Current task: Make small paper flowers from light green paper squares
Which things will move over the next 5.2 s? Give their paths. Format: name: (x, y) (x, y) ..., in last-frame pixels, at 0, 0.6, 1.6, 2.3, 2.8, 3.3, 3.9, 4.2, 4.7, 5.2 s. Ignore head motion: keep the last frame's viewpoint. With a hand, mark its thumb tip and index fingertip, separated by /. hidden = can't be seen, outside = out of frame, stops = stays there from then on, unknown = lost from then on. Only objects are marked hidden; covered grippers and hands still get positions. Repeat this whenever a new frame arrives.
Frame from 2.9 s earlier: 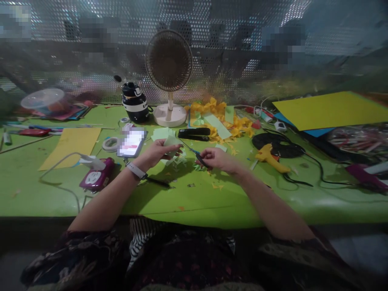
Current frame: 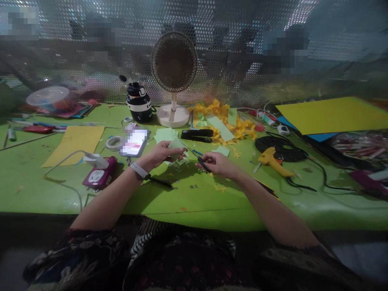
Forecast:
black-handled scissors: (198, 158) (199, 158) (199, 158) (198, 158) (198, 158) (198, 158) (198, 159) (198, 159) (208, 145) (207, 144)
light green paper piece: (176, 145) (176, 146) (181, 150) (182, 153) (180, 152) (183, 155) (182, 156) (182, 156) (171, 160) (171, 160)
thin light green paper strip: hidden hidden hidden hidden hidden (186, 143) (187, 144) (187, 144) (166, 151) (164, 150)
left hand: (185, 151)/(183, 152) (185, 151)/(183, 152) (184, 147)/(182, 150) (184, 149)/(182, 152) (184, 149)/(184, 150) (183, 149)/(187, 142) (183, 149)/(187, 143) (183, 149)/(187, 144) (168, 155)/(171, 153) (168, 155)/(165, 153)
right hand: (194, 168)/(201, 166) (195, 167)/(202, 167) (195, 168)/(201, 166) (194, 169)/(201, 166) (194, 168)/(201, 166) (193, 168)/(201, 166) (193, 168)/(202, 167) (193, 169)/(202, 167) (204, 154)/(210, 155) (209, 151)/(212, 151)

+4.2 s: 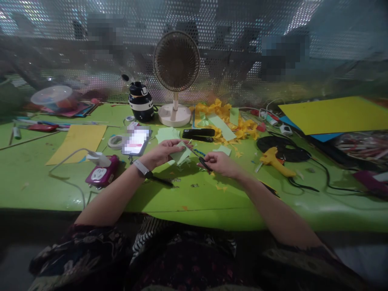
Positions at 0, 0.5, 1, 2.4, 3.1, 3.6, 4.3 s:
black-handled scissors: (199, 158) (210, 145) (209, 143) (190, 134) hidden hidden hidden
light green paper piece: (184, 155) (173, 161) stops
thin light green paper strip: (189, 143) (167, 150) (165, 149) (172, 151) hidden hidden (184, 149)
left hand: (184, 149)/(189, 143) (169, 154)/(172, 152) (170, 154)/(167, 152) (175, 155)/(174, 153) (185, 150)/(185, 150) (191, 148)/(186, 153) (191, 152)/(188, 157)
right hand: (195, 168)/(203, 166) (205, 153)/(211, 154) (211, 150)/(213, 150) (188, 137)/(189, 138) (189, 154)/(178, 137) (192, 152)/(183, 142) (195, 147)/(188, 143)

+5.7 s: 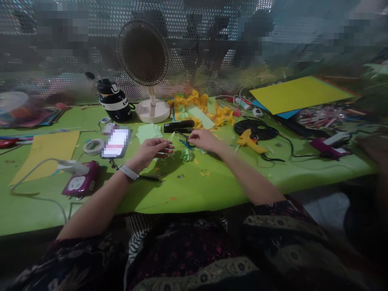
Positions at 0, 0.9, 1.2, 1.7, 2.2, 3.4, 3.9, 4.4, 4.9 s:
thin light green paper strip: (170, 139) (168, 133) (168, 130) (169, 131) (170, 131) (171, 134) (171, 137) (171, 140) (170, 143)
slim blue pen-like tool: (187, 144) (188, 134) (179, 140) (179, 142) stops
right hand: (189, 141)/(189, 142) (189, 139)/(191, 138) (181, 144)/(183, 143) (179, 147)/(181, 146) (179, 148)/(181, 147) (179, 150)/(180, 150) (179, 150)/(181, 151) (177, 144)/(178, 144) (177, 147)/(178, 149)

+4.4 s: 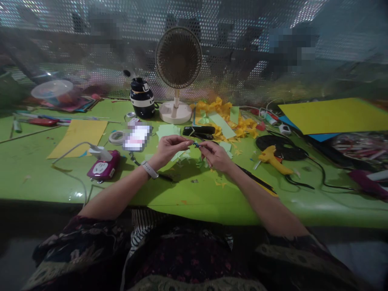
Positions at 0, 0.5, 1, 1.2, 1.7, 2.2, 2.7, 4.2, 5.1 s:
slim blue pen-like tool: (198, 145) (198, 148) (198, 151) (201, 153) (198, 149) stops
right hand: (197, 148)/(196, 148) (196, 151)/(196, 153) (195, 155)/(193, 153) (193, 158)/(192, 153) (195, 153)/(193, 153) (194, 153)/(194, 152) (193, 156)/(193, 151) (195, 151)/(195, 152) (197, 149)/(195, 155)

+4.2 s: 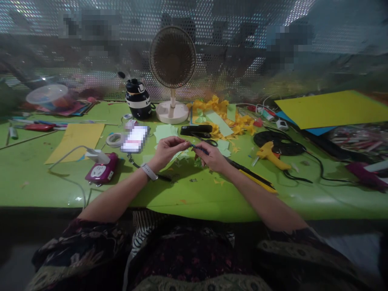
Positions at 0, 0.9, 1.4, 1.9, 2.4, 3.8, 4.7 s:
slim blue pen-like tool: (197, 147) (196, 149) (206, 140) (202, 150) (208, 143) (203, 149) (203, 151)
left hand: (188, 144)/(187, 144) (185, 138)/(181, 140) (182, 135)/(179, 140) (190, 150)/(185, 153) (194, 151)/(193, 151) (189, 147)/(190, 146) (191, 147)/(189, 149)
right hand: (192, 150)/(193, 151) (194, 148)/(193, 154) (205, 136)/(205, 141) (192, 156)/(194, 154) (197, 144)/(199, 146) (195, 147)/(202, 158) (194, 151)/(200, 160)

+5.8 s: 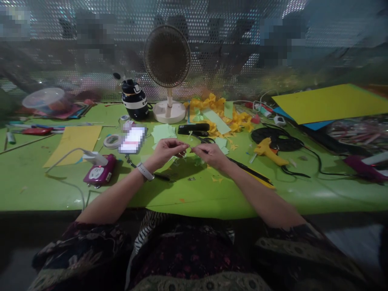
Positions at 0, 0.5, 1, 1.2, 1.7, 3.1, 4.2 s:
right hand: (191, 149)/(198, 159) (191, 151)/(192, 158) (191, 150)/(186, 150) (191, 151)/(186, 150) (192, 146)/(189, 149) stops

